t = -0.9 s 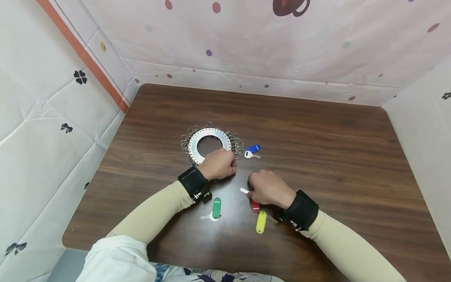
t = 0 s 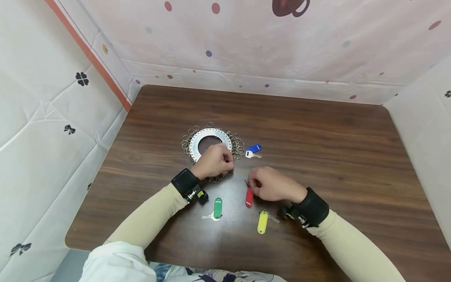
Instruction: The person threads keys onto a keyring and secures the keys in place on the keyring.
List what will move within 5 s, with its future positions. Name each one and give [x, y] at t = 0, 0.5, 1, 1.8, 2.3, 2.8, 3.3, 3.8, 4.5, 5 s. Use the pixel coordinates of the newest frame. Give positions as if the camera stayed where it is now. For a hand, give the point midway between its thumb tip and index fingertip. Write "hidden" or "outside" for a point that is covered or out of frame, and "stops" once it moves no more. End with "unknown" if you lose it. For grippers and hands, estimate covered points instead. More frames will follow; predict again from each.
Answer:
key with red tag: [249, 195] [249, 172] [244, 167] stops
left hand: [233, 166] [235, 158] [234, 157] [236, 160] stops
right hand: [258, 191] [242, 163] [235, 160] [237, 159] stops

